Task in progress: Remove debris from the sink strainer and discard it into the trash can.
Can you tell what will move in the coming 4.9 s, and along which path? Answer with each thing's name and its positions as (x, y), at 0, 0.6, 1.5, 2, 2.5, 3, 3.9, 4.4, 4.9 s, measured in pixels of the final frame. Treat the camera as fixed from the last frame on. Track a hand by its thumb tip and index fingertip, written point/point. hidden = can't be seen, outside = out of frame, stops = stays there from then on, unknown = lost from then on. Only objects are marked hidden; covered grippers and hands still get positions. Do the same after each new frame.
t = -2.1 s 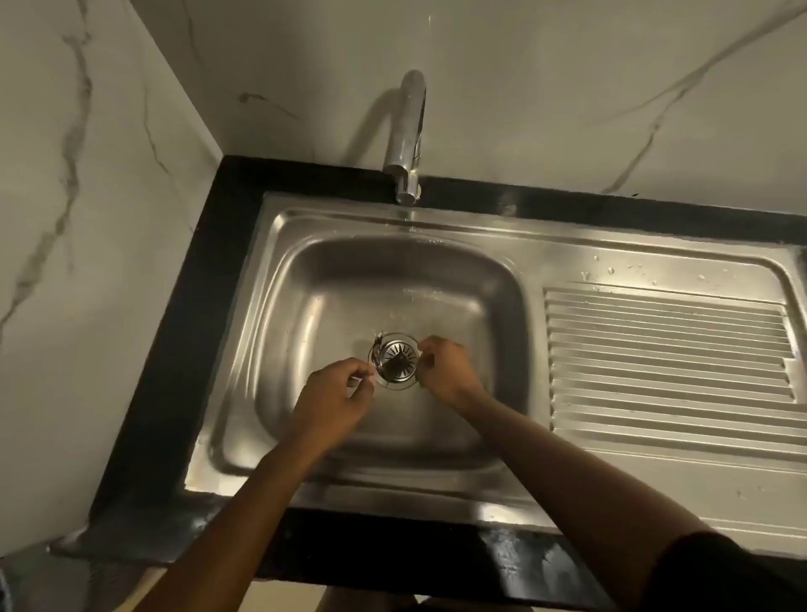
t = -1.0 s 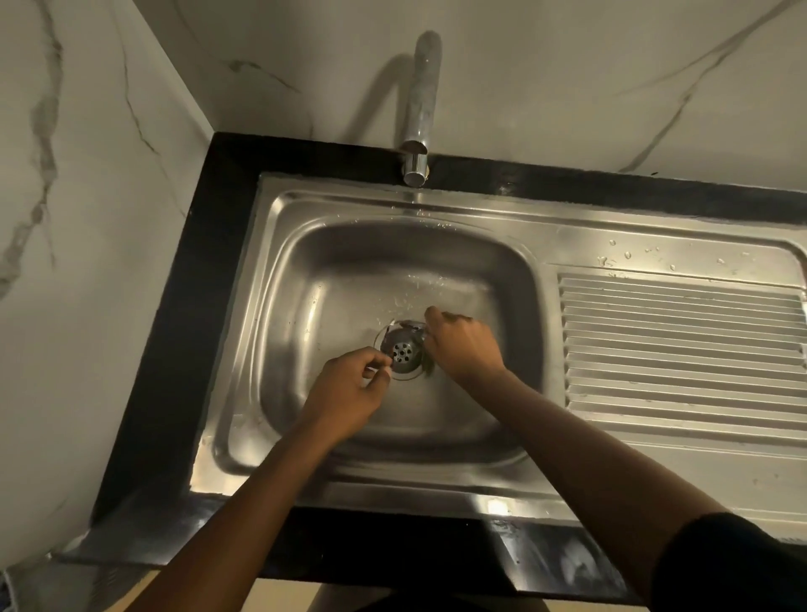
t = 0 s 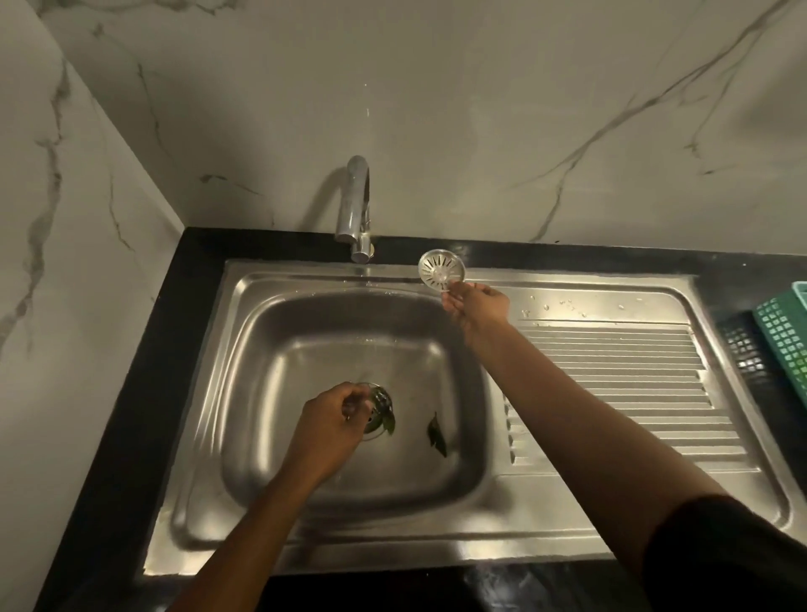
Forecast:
green leaves: (385, 413) (385, 413) (385, 413) (382, 398) (383, 394) (385, 390) (363, 520) outside outside
brown printed wrapper: (346, 395) (346, 395) (346, 404) (350, 400) (343, 401) (343, 401) (320, 524) outside outside
left hand: (365, 401)/(370, 394) (343, 405)/(350, 399) (351, 415)/(350, 392) (355, 413)/(352, 402) (345, 409)/(341, 395) (343, 413)/(340, 397) (309, 523)/(282, 503) outside outside
right hand: (446, 284)/(456, 290) (447, 274)/(453, 273) (429, 439)/(429, 428) (387, 406)/(392, 394) (381, 409)/(381, 392) (387, 400)/(386, 398) (366, 513)/(366, 501) outside outside

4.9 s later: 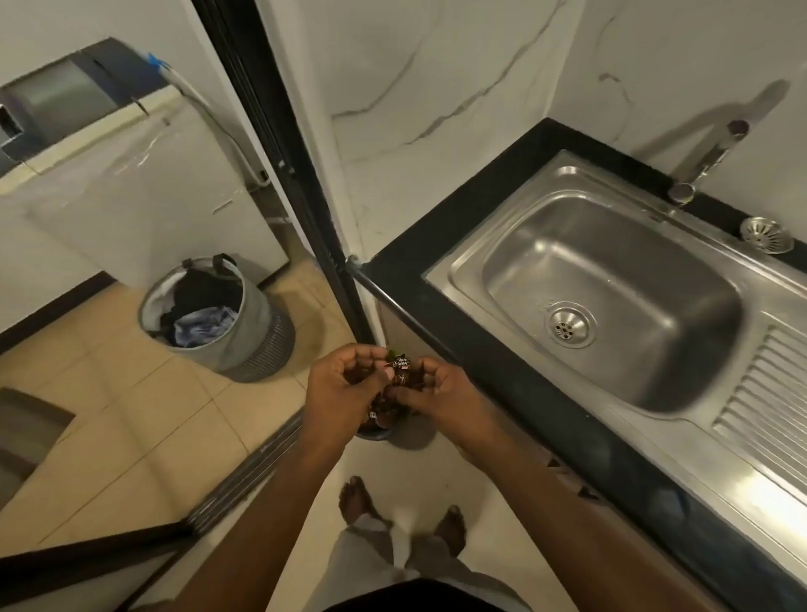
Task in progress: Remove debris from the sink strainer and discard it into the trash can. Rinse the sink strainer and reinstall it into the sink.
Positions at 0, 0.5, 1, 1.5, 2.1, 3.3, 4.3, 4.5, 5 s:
green leaves: (395, 358) (352, 384) (357, 390) (363, 405) (342, 386) hidden hidden hidden hidden
brown printed wrapper: (393, 385) (348, 392) (357, 401) (361, 397) hidden hidden hidden hidden hidden
left hand: (386, 373)/(386, 354) (317, 393)/(316, 383) (324, 405)/(326, 403) (328, 408)/(331, 405) (329, 391)/(334, 383) (532, 304)/(539, 294) (648, 193)/(645, 188) (678, 183)/(668, 176) (716, 169)/(701, 168)
right hand: (389, 390)/(393, 374) (349, 394)/(358, 384) (356, 400)/(364, 389) (363, 397)/(366, 396) (359, 388)/(358, 384) (589, 322)/(585, 312) (676, 242)/(675, 236) (689, 237)/(692, 229) (727, 247)/(726, 241)

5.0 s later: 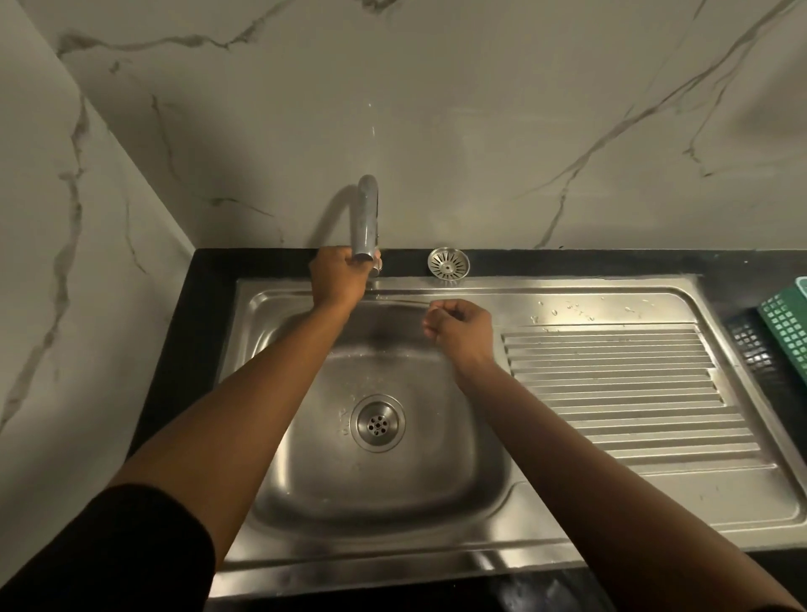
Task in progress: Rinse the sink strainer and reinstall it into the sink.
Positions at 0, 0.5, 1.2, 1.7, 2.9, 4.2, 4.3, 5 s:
round metal sink strainer: (448, 264) (448, 264) (433, 281) (378, 334) (384, 334) (360, 337) (355, 336) (377, 335)
left hand: (376, 254)/(363, 267) (357, 265)/(367, 264) (336, 301)/(338, 299) (352, 336)/(357, 335) (361, 339)/(362, 332) (343, 357)/(338, 328) (338, 357)/(332, 326) (353, 331)/(355, 325)
right hand: (432, 316)/(428, 312) (452, 282)/(454, 285) (442, 295)/(450, 296) (397, 336)/(398, 337) (406, 341)/(407, 333) (388, 337)/(383, 333) (383, 337)/(378, 334) (401, 336)/(397, 325)

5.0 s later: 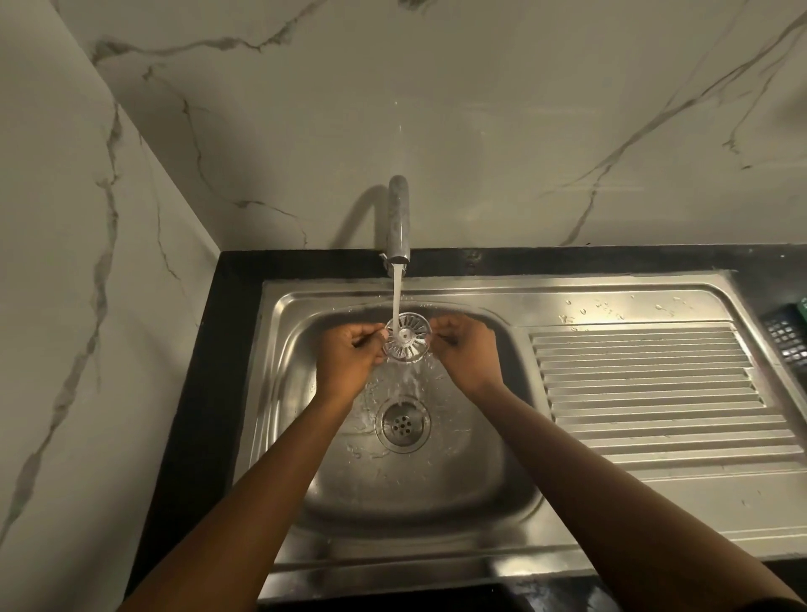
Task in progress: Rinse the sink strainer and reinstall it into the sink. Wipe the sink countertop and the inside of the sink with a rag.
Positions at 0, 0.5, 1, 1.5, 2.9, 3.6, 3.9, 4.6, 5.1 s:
round metal sink strainer: (406, 337) (382, 352) (427, 352) (430, 347) (403, 424) (402, 425) (403, 423) (411, 427) (411, 427)
left hand: (382, 333)/(385, 327) (350, 345)/(355, 343) (379, 284)/(375, 267) (383, 290)/(401, 268) (379, 428)/(380, 426) (378, 430)/(385, 430) (382, 419)/(387, 420) (427, 436)/(430, 430) (640, 481)/(656, 480)
right hand: (430, 338)/(426, 326) (408, 346)/(402, 340) (453, 352)/(448, 344) (457, 351)/(452, 343) (430, 423)/(421, 414) (431, 419)/(421, 414) (435, 416)/(422, 410) (446, 453)/(439, 433) (713, 509)/(694, 493)

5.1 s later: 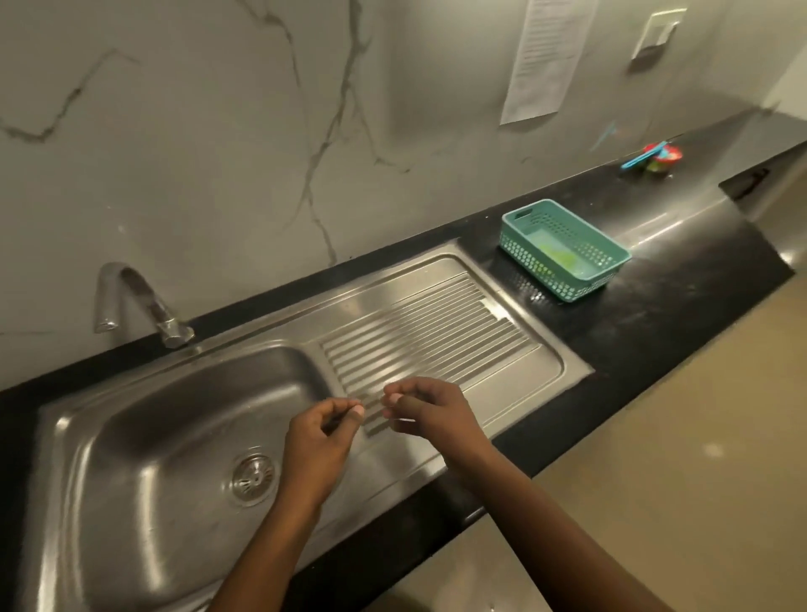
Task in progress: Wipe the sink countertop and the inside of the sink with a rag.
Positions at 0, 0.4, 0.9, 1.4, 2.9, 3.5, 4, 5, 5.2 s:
green rag: (557, 252) (557, 252) (557, 252) (557, 252) (484, 243) (448, 253) (375, 293) (452, 280) (381, 315)
left hand: (360, 409)/(363, 401) (508, 376)/(511, 372) (537, 306)/(540, 304) (548, 269)/(552, 265) (471, 303)/(472, 300) (410, 318)/(411, 313) (364, 345)/(367, 338) (353, 349)/(356, 344) (345, 351)/(348, 346)
right hand: (398, 401)/(389, 397) (536, 373)/(525, 367) (563, 306)/(554, 303) (571, 241)/(562, 235) (487, 240)/(480, 237) (434, 269)/(439, 248) (362, 317)/(362, 290) (443, 294)/(444, 279) (374, 342)/(373, 313)

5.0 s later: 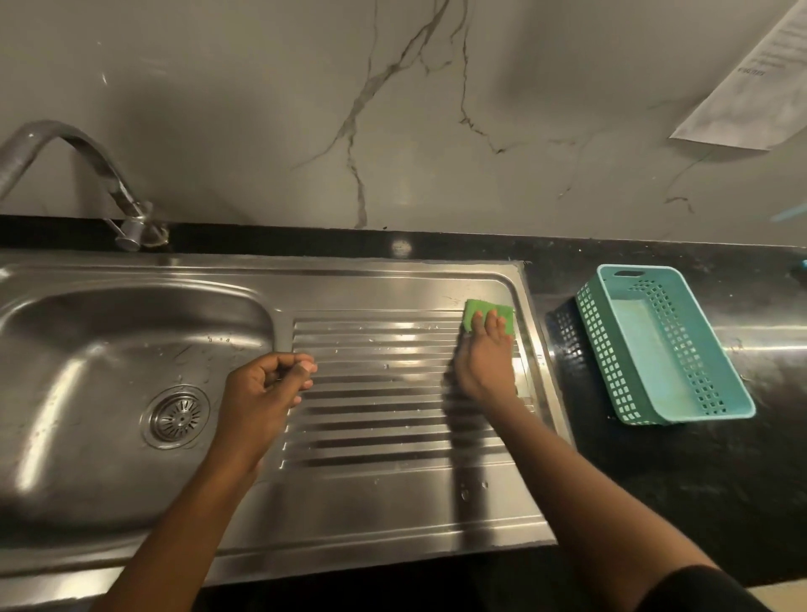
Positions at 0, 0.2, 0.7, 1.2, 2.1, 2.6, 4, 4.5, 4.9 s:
green rag: (488, 319) (379, 321) (408, 332) (445, 332) (446, 343) (400, 356) (336, 381) (415, 386) (516, 395)
left hand: (304, 364)/(310, 361) (292, 363)/(300, 359) (278, 364)/(285, 359) (284, 366)/(291, 361) (294, 369)/(301, 364) (273, 373)/(283, 368) (267, 382)/(274, 377) (301, 410)/(310, 407) (313, 438)/(320, 434)
right hand: (467, 332)/(480, 310) (353, 351)/(371, 314) (403, 354)/(401, 329) (414, 352)/(437, 329) (443, 372)/(440, 342) (378, 386)/(388, 348) (320, 426)/(325, 375) (421, 425)/(406, 384) (506, 426)/(506, 385)

